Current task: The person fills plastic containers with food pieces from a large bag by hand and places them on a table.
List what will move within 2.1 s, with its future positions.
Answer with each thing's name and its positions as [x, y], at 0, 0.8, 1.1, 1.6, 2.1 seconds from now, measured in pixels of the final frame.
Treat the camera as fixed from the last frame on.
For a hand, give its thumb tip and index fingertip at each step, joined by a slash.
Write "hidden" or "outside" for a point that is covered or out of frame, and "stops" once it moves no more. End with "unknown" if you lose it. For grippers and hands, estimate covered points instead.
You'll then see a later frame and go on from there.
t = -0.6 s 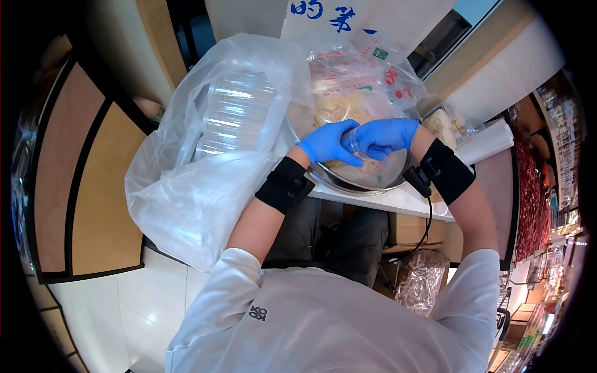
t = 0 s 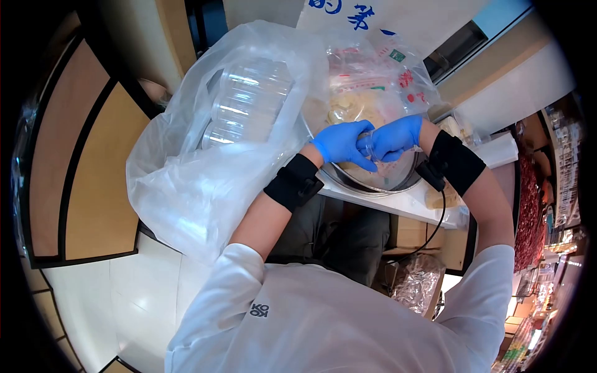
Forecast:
clear plastic container: [366, 145] [351, 108] [341, 105] [344, 107] [348, 110]
left hand: [372, 167]/[371, 131] [369, 123]/[343, 92] [360, 108]/[341, 94] [367, 115]/[346, 96] [365, 118]/[350, 97]
right hand: [380, 160]/[364, 161] [411, 134]/[406, 133] [396, 148]/[393, 146] [373, 149]/[375, 145] [371, 146]/[371, 141]

